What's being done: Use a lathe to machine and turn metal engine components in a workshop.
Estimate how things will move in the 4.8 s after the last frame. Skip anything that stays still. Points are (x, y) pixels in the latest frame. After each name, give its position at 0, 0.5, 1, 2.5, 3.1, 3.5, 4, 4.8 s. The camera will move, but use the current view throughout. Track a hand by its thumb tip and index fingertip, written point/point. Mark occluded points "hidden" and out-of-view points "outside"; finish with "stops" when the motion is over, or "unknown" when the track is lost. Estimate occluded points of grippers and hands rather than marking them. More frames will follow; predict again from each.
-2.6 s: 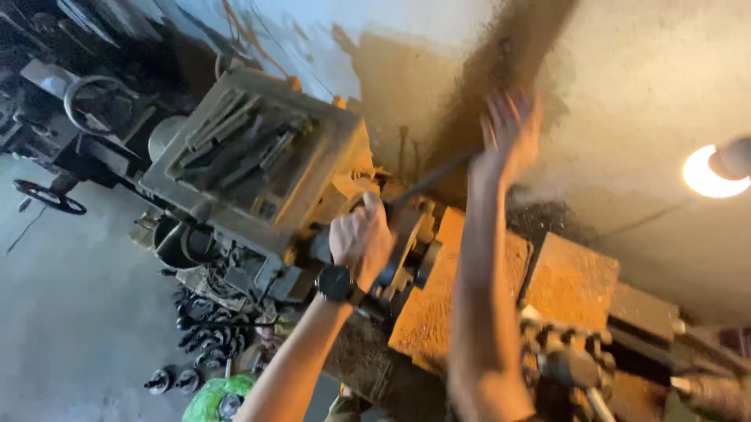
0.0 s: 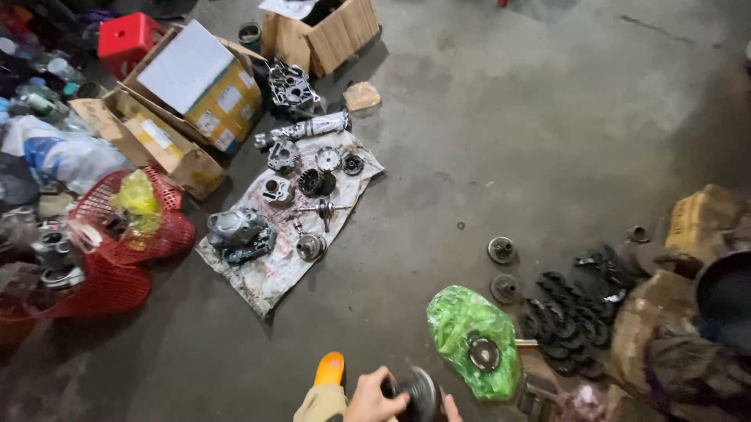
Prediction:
gray metal pulley with shaft: (415, 395) (375, 182) hidden (333, 139) stops
dark metal pulley with shaft: (502, 250) (502, 250) (502, 250) (496, 220) (452, 263) (435, 270) (427, 269) (406, 261)
left hand: (406, 395)/(391, 386) (376, 184)/(365, 183) (355, 146)/(348, 134) (396, 268)/(399, 265) (399, 251)/(403, 250) (397, 249)/(400, 247) (399, 263)/(406, 255) (389, 262)/(393, 260)

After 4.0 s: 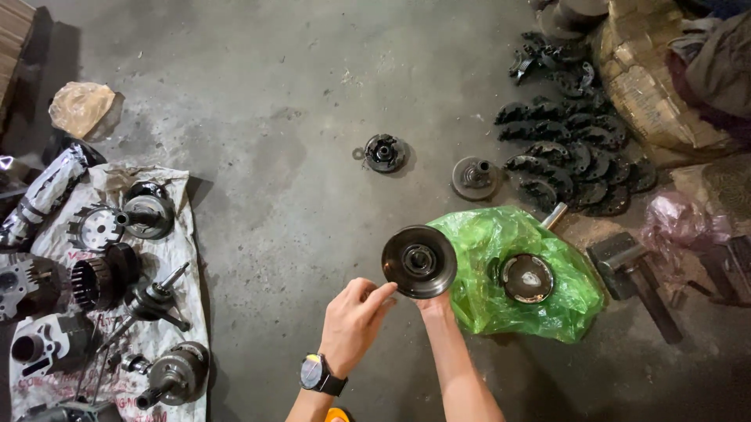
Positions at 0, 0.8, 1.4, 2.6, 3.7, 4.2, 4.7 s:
dark metal pulley with shaft: (419, 260) (391, 276) (409, 361) hidden hidden hidden hidden
left hand: (390, 304)/(392, 285) (376, 310)/(379, 303) outside/(375, 412) unknown
right hand: (439, 250)/(424, 243) (416, 259)/(401, 258) (474, 342)/(442, 325) unknown

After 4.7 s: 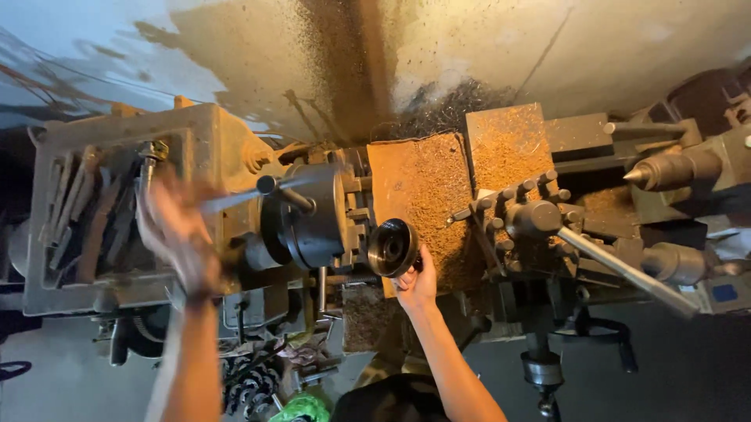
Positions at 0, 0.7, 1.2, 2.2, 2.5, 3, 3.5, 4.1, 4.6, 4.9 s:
T-handle chuck key: (270, 186) (278, 179) (271, 175) (271, 183) (272, 175) (278, 200) (277, 206) (282, 196) (304, 203) (278, 191)
dark metal pulley with shaft: (392, 247) (403, 261) (398, 259) (392, 218) (390, 233) (389, 224) hidden hidden (375, 208) (375, 209)
left hand: (184, 182)/(186, 170) (196, 99)/(191, 75) (245, 216)/(250, 197) (387, 262)/(410, 230) (217, 84)/(219, 83) (227, 266)/(250, 246) (411, 189)/(408, 165) (402, 177)/(400, 162) (345, 62)/(328, 57) (291, 268)/(297, 246)
right hand: (425, 246)/(412, 259) (417, 263)/(408, 261) (419, 255)/(408, 258) (427, 224)/(415, 242) (425, 228)/(415, 240) (426, 219)/(415, 234) (419, 205)/(416, 199) (408, 191)/(401, 206) (407, 192)/(396, 205) (414, 194)/(403, 207)

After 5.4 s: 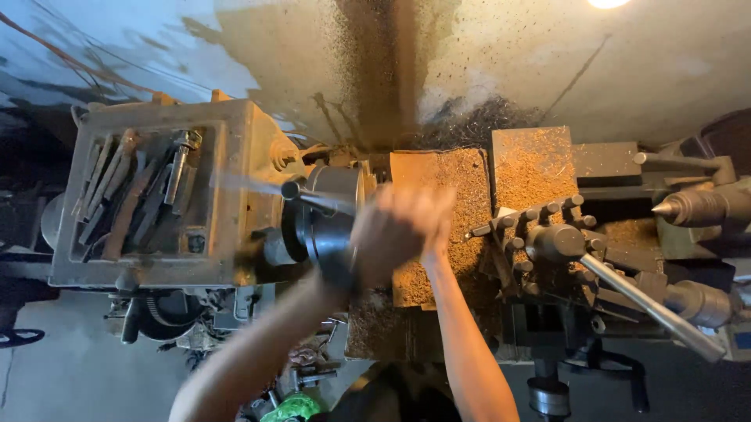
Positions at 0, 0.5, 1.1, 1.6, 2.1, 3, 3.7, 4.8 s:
T-handle chuck key: (293, 190) (300, 181) (304, 177) (294, 184) (284, 198) (290, 184) (294, 184) (311, 181)
left hand: (440, 214)/(446, 188) (336, 109)/(328, 97) (210, 106)/(221, 99) (292, 263)/(301, 234) (318, 288)/(347, 272) (251, 179)/(239, 139) (239, 176)/(226, 150) (310, 308)/(313, 299)

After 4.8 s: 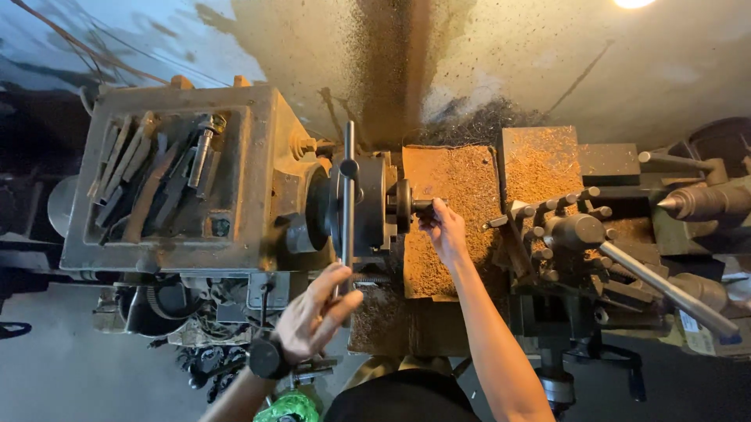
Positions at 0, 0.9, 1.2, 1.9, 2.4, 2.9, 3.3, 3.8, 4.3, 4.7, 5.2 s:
T-handle chuck key: (350, 171) (337, 175) (334, 173) (349, 173) (359, 215) (421, 349) (476, 329) (465, 331) (468, 330) (474, 328) (475, 324)
dark metal pulley with shaft: (406, 205) (410, 208) (408, 207) (407, 214) (406, 221) stops
small lathe switch lever: (265, 299) (265, 299) (265, 299) (265, 299) (265, 299) (265, 299) (268, 283) (262, 286) (263, 308) stops
left hand: (347, 298)/(355, 288) (350, 58)/(334, 84) (286, 101)/(295, 91) (298, 163)/(262, 144) (271, 240)/(254, 229) (402, 358)/(396, 339) (277, 293)/(270, 302) (275, 301)/(260, 290) (387, 314)/(381, 291) (399, 304)/(396, 283) (406, 258)/(376, 201)
right hand: (439, 201)/(427, 208) (444, 203)/(432, 211) (440, 203)/(425, 210) (366, 180)/(381, 147) (382, 219)/(372, 189) (418, 356)/(415, 343) (452, 324)/(460, 315) (445, 331)/(448, 324) (448, 328)/(450, 321) (454, 324)/(455, 317) (454, 319)/(457, 320)

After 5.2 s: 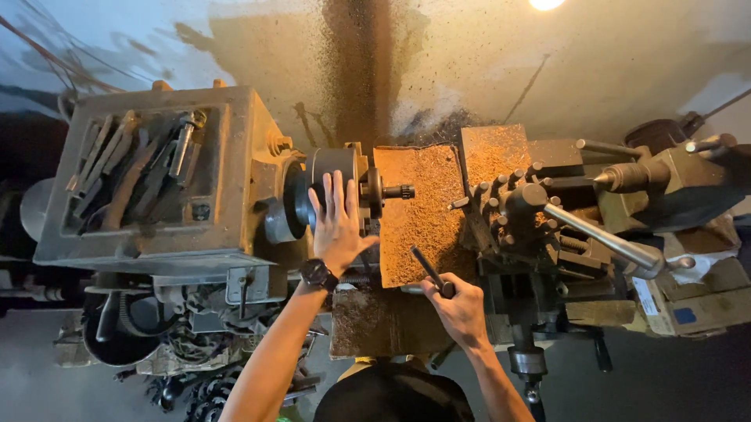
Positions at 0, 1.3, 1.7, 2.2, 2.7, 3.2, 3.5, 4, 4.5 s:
T-handle chuck key: (445, 287) (406, 146) (408, 147) (405, 143) (420, 205) (440, 272) (439, 279) (442, 280) (445, 282)
dark metal pulley with shaft: (378, 192) (378, 185) (377, 184) (374, 186) (360, 198) (371, 192) stops
round steel lathe chuck: (334, 189) (336, 189) (334, 187) (332, 190) (317, 203) (326, 195) stops
small lathe switch lever: (243, 293) (243, 293) (243, 293) (243, 293) (243, 293) (251, 280) (245, 285) (239, 289) (239, 289)
left hand: (379, 234)/(348, 180) (370, 205)/(376, 178) (372, 205)/(375, 175) (370, 205)/(373, 176) (375, 225)/(365, 193) (265, 287)/(255, 294) (263, 284)/(253, 295) (261, 290)/(241, 276) (375, 284)/(372, 265)
right hand: (425, 283)/(429, 286) (398, 142)/(404, 149) (403, 146)/(405, 147) (399, 142)/(404, 151) (406, 196)/(414, 209) (421, 267)/(427, 277) (418, 272)/(423, 281) (423, 274)/(427, 283) (425, 275)/(429, 282)

